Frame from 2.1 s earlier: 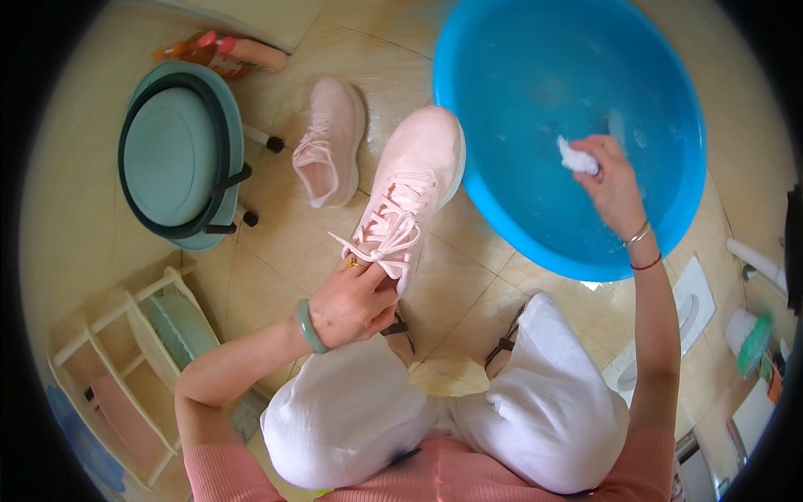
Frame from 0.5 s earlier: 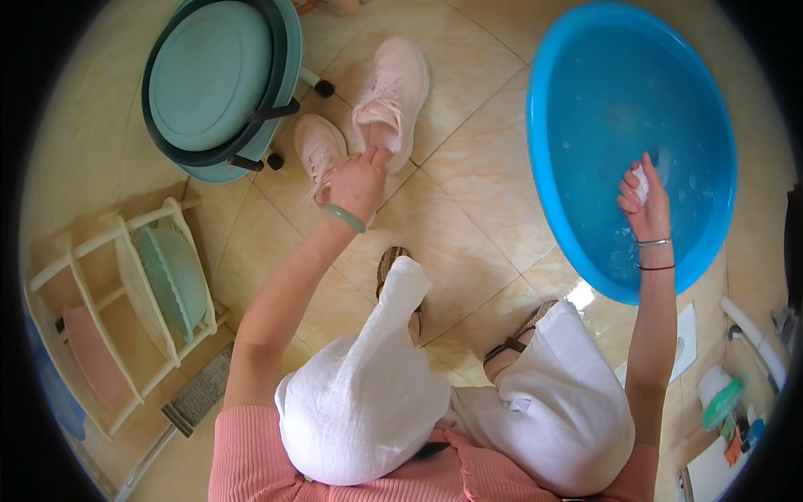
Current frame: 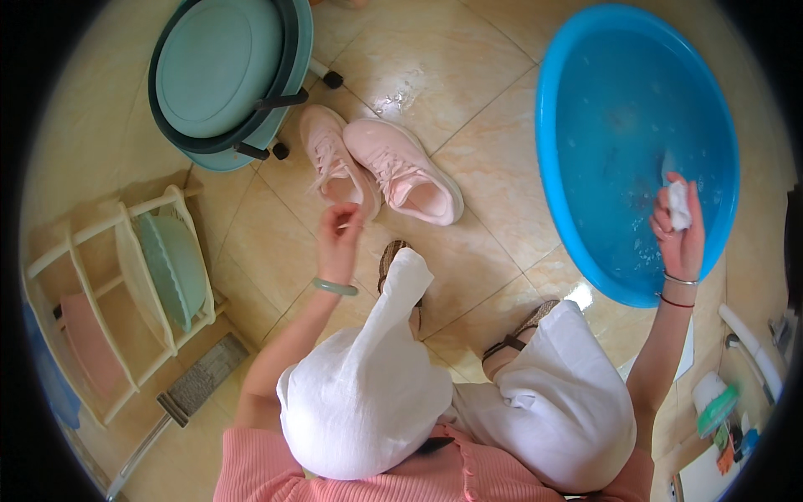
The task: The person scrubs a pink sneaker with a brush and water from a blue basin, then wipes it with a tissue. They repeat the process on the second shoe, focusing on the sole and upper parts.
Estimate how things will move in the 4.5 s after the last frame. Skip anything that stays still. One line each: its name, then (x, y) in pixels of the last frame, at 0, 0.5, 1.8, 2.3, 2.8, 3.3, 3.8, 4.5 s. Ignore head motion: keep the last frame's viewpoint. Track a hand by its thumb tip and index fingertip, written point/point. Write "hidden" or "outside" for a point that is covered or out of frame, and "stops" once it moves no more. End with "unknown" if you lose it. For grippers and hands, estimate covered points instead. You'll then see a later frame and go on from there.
pink sneaker: (403, 171) (403, 171) (428, 188) (417, 193) (419, 200) (436, 247) (412, 204) (463, 213)
pink sneaker: (335, 162) (356, 192) (416, 132) (419, 134) (414, 142) (467, 169) (426, 156) (461, 145)
crumpled white tissue: (678, 205) (652, 210) (653, 212) (672, 198) (676, 181) (638, 169) (602, 179) (642, 180)
left hand: (367, 216)/(360, 204) (396, 229)/(381, 214) (365, 205)/(371, 186) (364, 214)/(358, 191) (360, 174)/(373, 167) (378, 200)/(403, 193) (366, 174)/(371, 169) (439, 166)/(437, 118)
right hand: (677, 188)/(659, 176) (649, 188)/(637, 171) (649, 186)/(666, 177) (667, 194)/(674, 174) (690, 156)/(683, 177) (651, 165)/(637, 157) (608, 181)/(608, 170) (637, 174)/(635, 164)

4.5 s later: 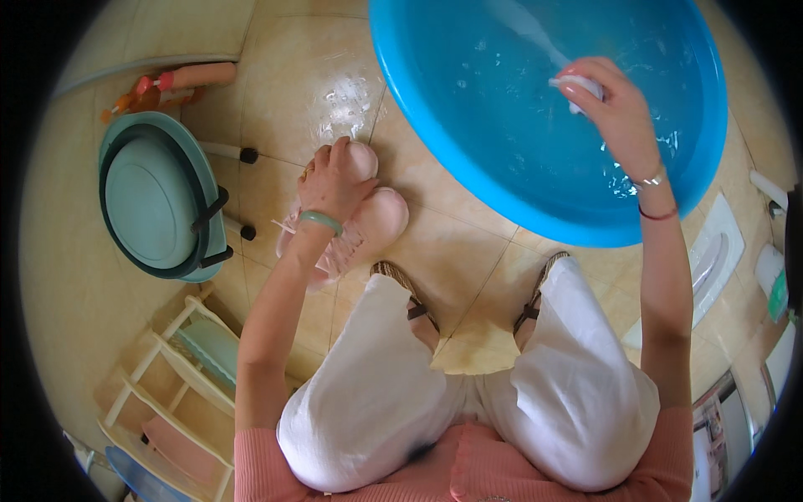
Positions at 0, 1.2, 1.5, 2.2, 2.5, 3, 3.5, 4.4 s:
pink sneaker: (329, 191) (405, 161) (415, 160) (425, 157) (424, 159) (423, 161) (415, 156) (412, 160)
crumpled white tissue: (577, 89) (517, 116) (503, 139) (491, 137) (500, 149) (507, 159) (501, 152) (477, 152)
left hand: (371, 181)/(345, 138) (447, 209)/(410, 106) (449, 204)/(419, 100) (457, 201)/(430, 102) (456, 203)/(428, 103) (452, 199)/(425, 102) (448, 201)/(413, 106) (444, 196)/(409, 101)
right hand: (566, 86)/(560, 73) (507, 118)/(504, 100) (489, 152)/(485, 137) (470, 141)/(470, 132) (487, 157)/(485, 145) (493, 158)/(499, 154) (482, 154)/(487, 148) (463, 148)/(466, 142)

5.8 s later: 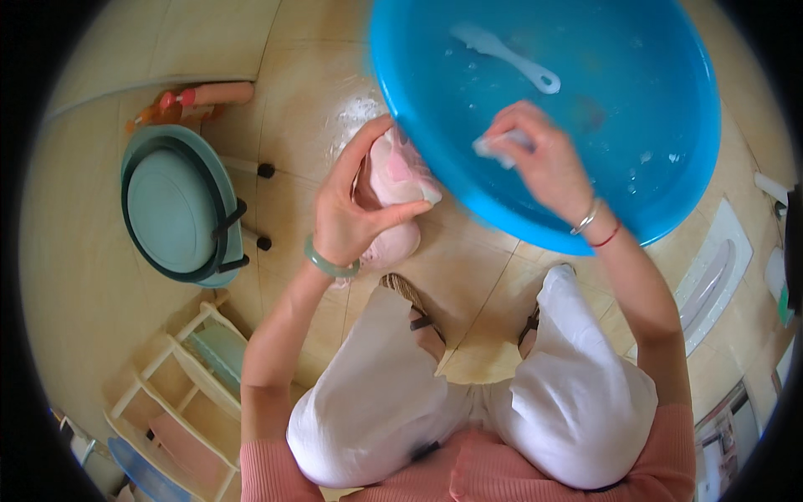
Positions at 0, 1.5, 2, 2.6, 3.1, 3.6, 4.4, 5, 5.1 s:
pink sneaker: (386, 246) (400, 239) (444, 212) (443, 213) (443, 212) (444, 209) (439, 214) (396, 236) (382, 241)
pink sneaker: (393, 176) (316, 186) stops
crumpled white tissue: (501, 147) (529, 138) (509, 182) (516, 188) (508, 181) (506, 174) (504, 190) (545, 125) (548, 134)
left hand: (427, 211)/(389, 122) (431, 267)/(393, 187) (469, 245)/(440, 154) (469, 244)/(440, 158) (473, 238)/(437, 153) (473, 235)/(435, 151) (469, 236)/(434, 151) (432, 239)/(379, 173) (410, 235)/(368, 181)
right hand: (494, 145)/(496, 142) (526, 149)/(525, 120) (508, 191)/(504, 182) (510, 194)/(512, 188) (500, 180)/(501, 175) (492, 180)/(492, 174) (503, 176)/(498, 170) (537, 132)/(538, 125) (542, 138)/(541, 128)

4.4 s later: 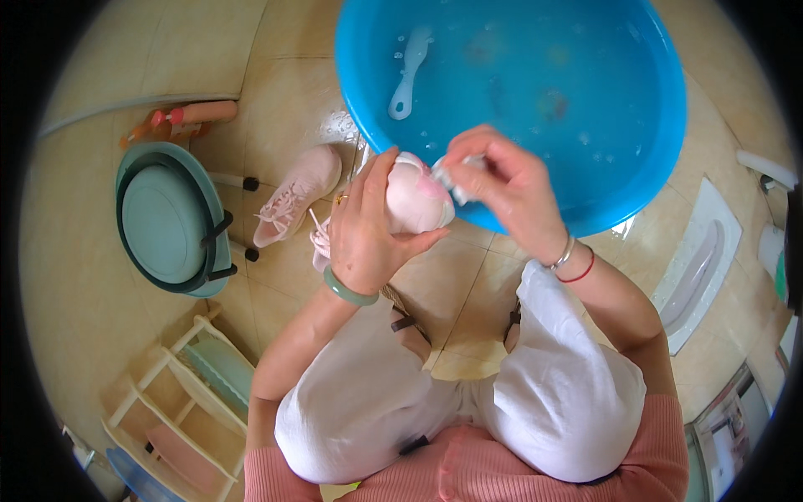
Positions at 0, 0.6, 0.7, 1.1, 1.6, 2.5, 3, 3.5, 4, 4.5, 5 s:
pink sneaker: (399, 205) (366, 229) (355, 235) (328, 248) (325, 226) (342, 226) (346, 216) (329, 295) (179, 500) hidden hidden
pink sneaker: (297, 195) (297, 195) (297, 195) (297, 195) (297, 195) (309, 195) (313, 190) (274, 244) (87, 307) hidden hidden
crumpled white tissue: (457, 177) (507, 119) (513, 129) (521, 131) (535, 121) hidden hidden hidden hidden hidden hidden
light blue scrub brush with black bristles: (409, 72) (409, 72) (409, 72) (409, 72) (409, 72) (458, 71) (580, 44) hidden hidden hidden hidden
left hand: (436, 228)/(393, 149) (399, 232)/(349, 175) (379, 231)/(341, 184) (365, 253)/(338, 205) (364, 223)/(336, 185) (301, 254)/(285, 232) (301, 211)/(298, 216) (254, 284)/(282, 267) (119, 443)/(141, 391) unknown
right hand: (454, 164)/(450, 159) (500, 127)/(501, 120) (508, 133)/(506, 123) (504, 93)/(491, 101) (521, 79)/(533, 110) (455, 78)/(473, 79) (587, 35)/(603, 53) unknown

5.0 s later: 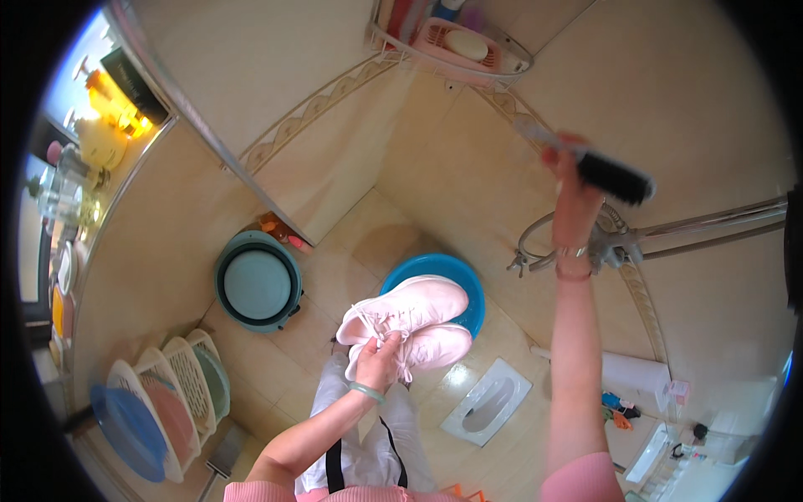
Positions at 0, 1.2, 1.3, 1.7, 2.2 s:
pink sneaker: (420, 349) (445, 367) (449, 374) (480, 451) (516, 480)
pink sneaker: (401, 310) (438, 319) (443, 327) (495, 421) (530, 455)
crumpled white tissue: hidden (523, 343) (526, 351) (549, 448) (560, 475)
light blue scrub brush with black bristles: (585, 162) (538, 129) stops
left hand: (395, 333)/(397, 333) (423, 341)/(426, 339) (429, 347)/(431, 344) (483, 446)/(486, 438) (522, 473)/(525, 467)
right hand: (561, 151)/(559, 142) (525, 332)/(521, 329) (529, 338)/(526, 334) (544, 449)/(552, 442) (562, 475)/(567, 472)

